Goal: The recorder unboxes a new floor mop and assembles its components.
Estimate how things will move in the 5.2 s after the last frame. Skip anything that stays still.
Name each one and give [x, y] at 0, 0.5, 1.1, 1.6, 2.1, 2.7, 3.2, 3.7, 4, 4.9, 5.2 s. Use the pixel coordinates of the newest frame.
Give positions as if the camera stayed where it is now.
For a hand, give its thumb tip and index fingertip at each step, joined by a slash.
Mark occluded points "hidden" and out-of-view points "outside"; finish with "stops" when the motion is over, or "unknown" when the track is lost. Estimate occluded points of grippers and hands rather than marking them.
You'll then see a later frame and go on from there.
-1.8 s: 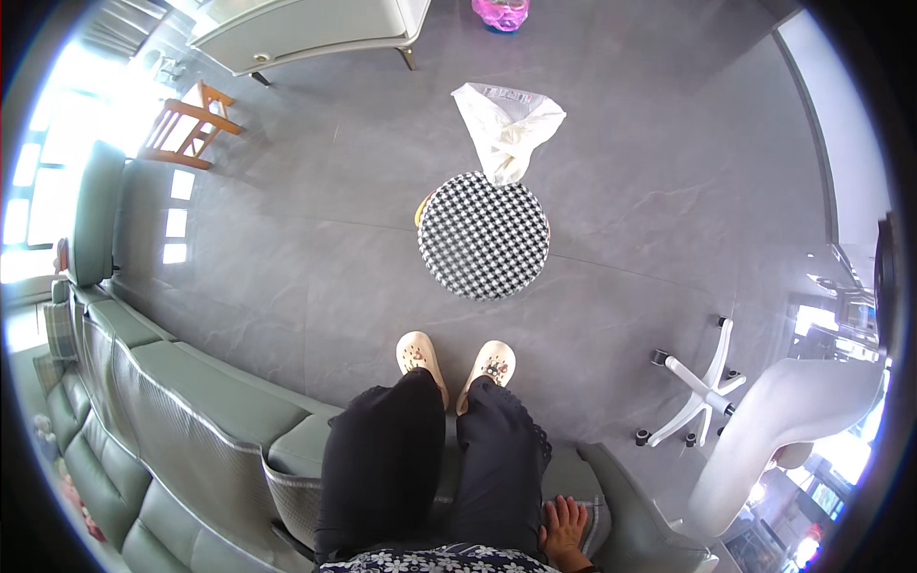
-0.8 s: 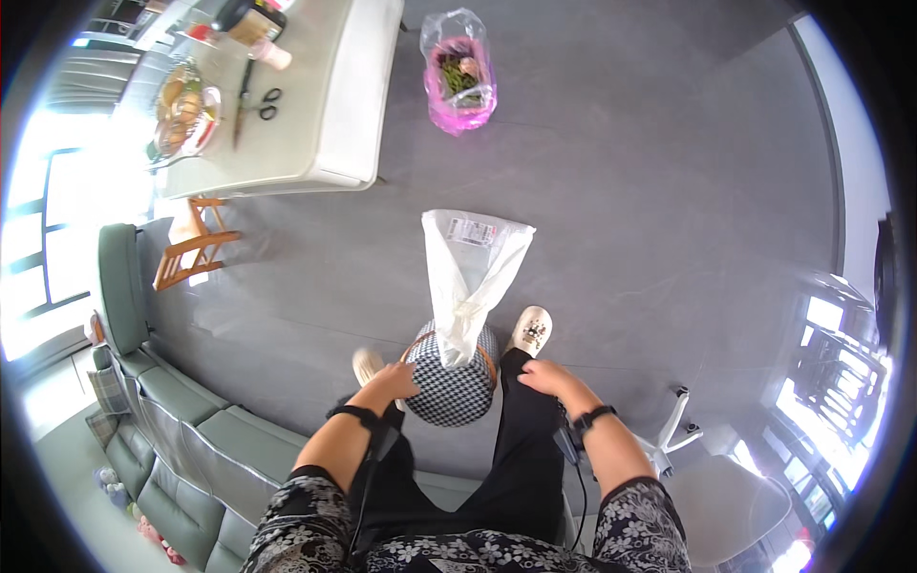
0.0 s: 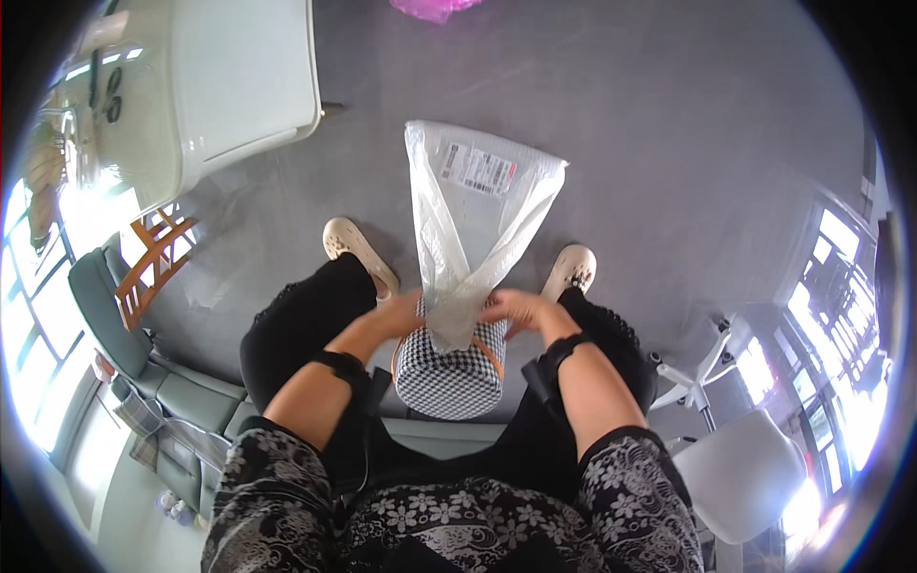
white plastic shipping bag: [473, 222] [468, 220] [468, 220] [468, 220] [468, 220] [471, 213] [463, 197] [446, 182] [426, 189] [418, 242] [418, 242]
black-handled scissors: [113, 97] [113, 97] [113, 97] [113, 97] [113, 97] [113, 97] [113, 97] [113, 97] [113, 97] [103, 145] [483, 275]
left hand: [407, 326]/[413, 296] [430, 223]/[436, 192] [420, 241]/[426, 214] [426, 250]/[432, 219] [419, 254]/[425, 231] [460, 278]/[462, 246] [451, 238]/[457, 231] [432, 215]/[439, 204] [410, 243]/[414, 221] [136, 131]/[132, 135] [430, 297]/[425, 292]
right hand: [466, 317]/[464, 306] [485, 258]/[516, 265] [600, 338]/[606, 319] [525, 407]/[526, 395] [539, 441]/[541, 431] [549, 415]/[549, 402] [639, 349]/[642, 341] [493, 335]/[488, 322] [456, 272]/[456, 256] [456, 252]/[460, 234] [502, 220]/[460, 230]

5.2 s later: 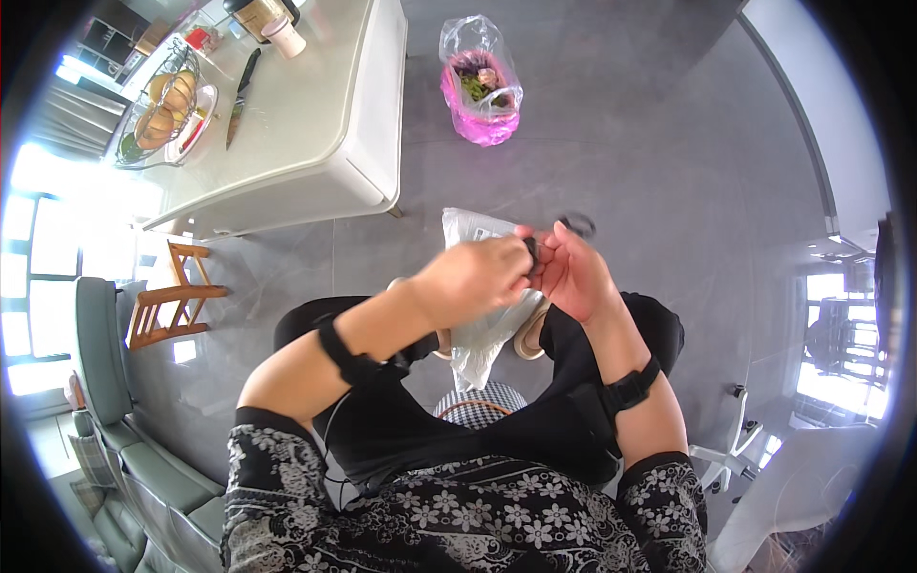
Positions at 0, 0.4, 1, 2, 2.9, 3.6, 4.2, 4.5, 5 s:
white plastic shipping bag: [480, 322] [480, 322] [491, 279] [487, 237] [478, 222] [472, 212] [502, 227] [506, 242] [520, 248]
black-handled scissors: [552, 241] [600, 238] [541, 255] [542, 303] [529, 291] [526, 293] [590, 284] [590, 254] [542, 271]
left hand: [513, 271]/[512, 260] [495, 285]/[494, 283] [465, 347]/[463, 355] [499, 301]/[505, 291] [511, 311]/[512, 299] [507, 278]/[505, 284] [494, 272]/[499, 272] [490, 276]/[475, 263] [520, 305]/[501, 268]
right hand: [555, 224]/[529, 234] [574, 246]/[570, 232] [558, 253]/[529, 240] [540, 286]/[537, 309] [529, 279]/[529, 295] [530, 307]/[540, 276] [587, 282]/[595, 281] [570, 257]/[583, 252] [533, 280]/[547, 262]

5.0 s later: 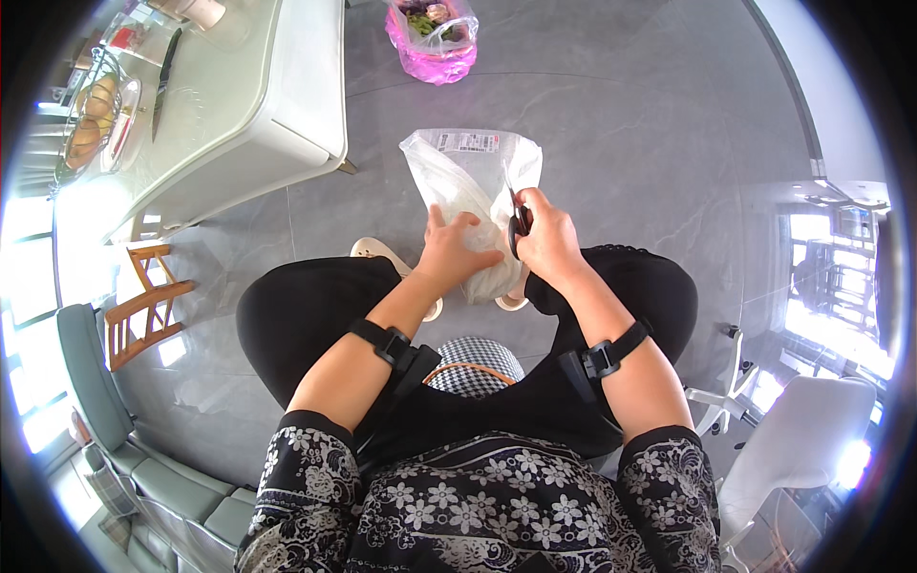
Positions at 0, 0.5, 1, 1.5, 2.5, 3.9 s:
white plastic shipping bag: [476, 193] [485, 199] [481, 201] [479, 202] [494, 211] [460, 218]
black-handled scissors: [516, 215] [559, 202] [590, 198] [586, 198] [606, 193] [588, 190]
left hand: [495, 255]/[469, 215] [468, 232]/[461, 227] [419, 231]/[411, 190] [444, 263]/[445, 244] [487, 289]/[475, 268] [486, 270]/[470, 236]
right hand: [507, 226]/[520, 204] [561, 206]/[572, 191] [574, 192]/[587, 178] [575, 194]/[586, 179] [587, 188]/[595, 178] [563, 195]/[570, 175]

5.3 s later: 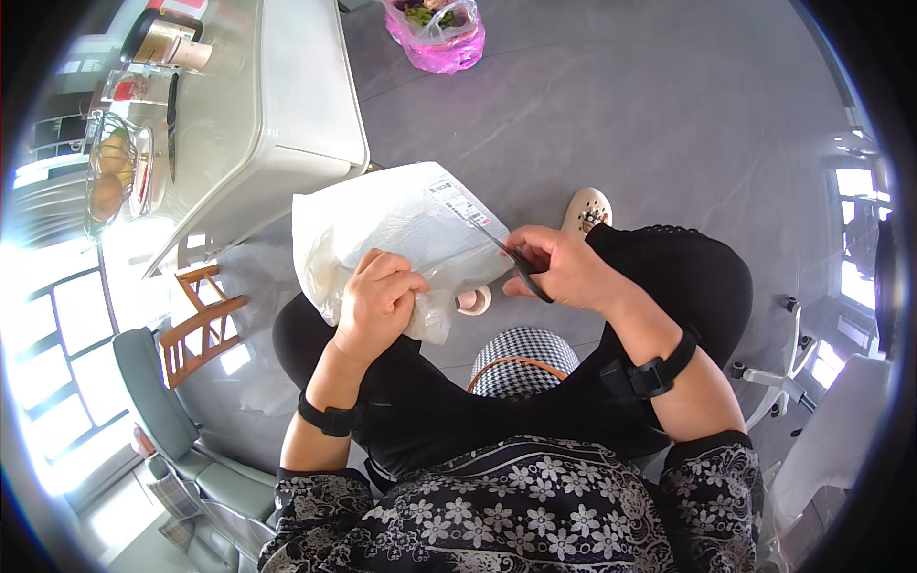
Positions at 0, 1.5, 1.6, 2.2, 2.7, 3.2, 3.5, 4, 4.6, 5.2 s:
white plastic shipping bag: [394, 236] [403, 255] [403, 253] [396, 255] [399, 261] [399, 287] [399, 282] [404, 317] [388, 380] [388, 380]
black-handled scissors: [516, 261] [458, 262] [459, 260] [464, 268] [464, 255] [468, 279] [473, 272] [509, 294] [338, 311] [201, 163]
left hand: [407, 284]/[423, 283] [390, 318]/[393, 337] [387, 321]/[392, 339] [421, 284]/[407, 306] [387, 338]/[394, 364] [420, 317]/[391, 340] [407, 346]/[390, 357] [411, 380]/[397, 394] [299, 259]/[330, 270] [192, 156]/[198, 154]
right hand: [509, 290]/[506, 256] [467, 277]/[457, 249] [468, 276]/[457, 248] [468, 283]/[460, 257] [472, 264]/[469, 243] [479, 295]/[464, 269] [480, 285]/[470, 261] [509, 296]/[505, 258] [374, 315]/[370, 288] [457, 339]/[451, 318]

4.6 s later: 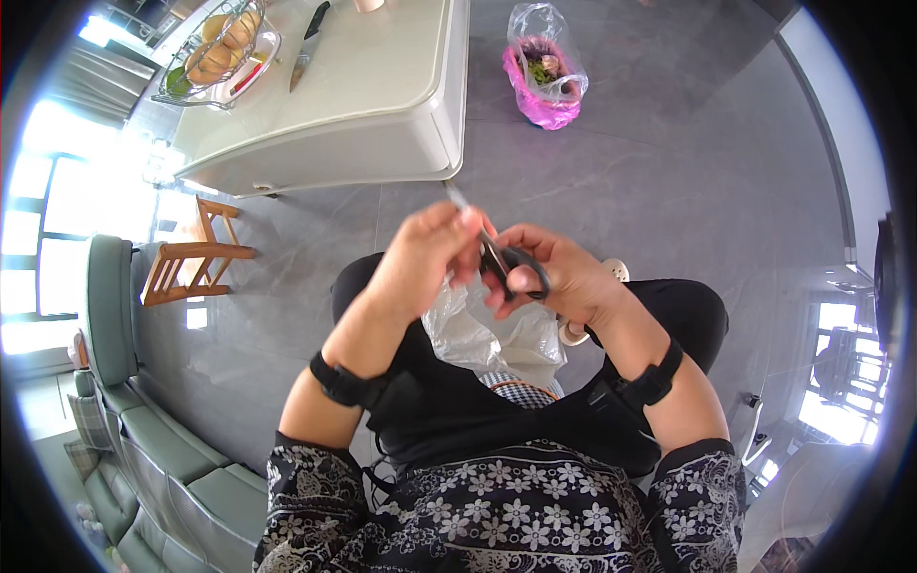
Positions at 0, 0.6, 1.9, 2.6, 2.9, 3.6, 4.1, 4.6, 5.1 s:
white plastic shipping bag: [494, 337] [494, 337] [536, 315] [535, 312] [529, 319] [546, 311] [569, 287] [593, 267] [618, 257]
black-handled scissors: [494, 255] [371, 84] stops
steel mop pole sections with blue grip: hidden hidden hidden [609, 360] [609, 360] [609, 360] [609, 360] [621, 314] [628, 278]
left hand: [463, 202]/[478, 225] [319, 78]/[322, 82] [450, 380]/[447, 380] [466, 296]/[440, 308] [461, 308]/[444, 325] [426, 319]/[411, 325] [451, 304]/[464, 311] [492, 308]/[493, 285] [552, 287]/[551, 260]
right hand: [515, 271]/[503, 253] [518, 335]/[514, 318] [549, 279]/[548, 280] [523, 328]/[513, 309] [518, 287]/[517, 290] [591, 255]/[590, 254] [541, 327]/[536, 304] [523, 302]/[521, 286] [569, 263]/[569, 245]

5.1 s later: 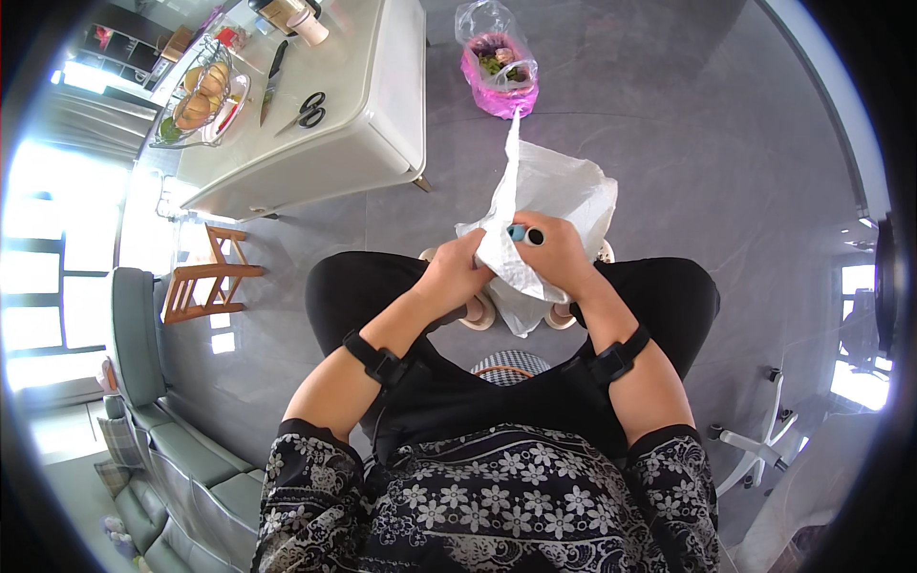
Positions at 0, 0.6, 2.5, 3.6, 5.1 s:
white plastic shipping bag: [542, 222] [612, 184] [588, 143] [636, 154] [520, 250]
steel mop pole sections with blue grip: [526, 235] hidden [810, 151] [795, 73] [443, 213]
left hand: [498, 265]/[495, 239] [466, 205]/[455, 204] [460, 230]/[466, 225] [469, 231]/[486, 240] [440, 203]/[442, 193]
right hand: [511, 239]/[512, 222] [677, 183]/[658, 166] [827, 155]/[804, 114] unknown

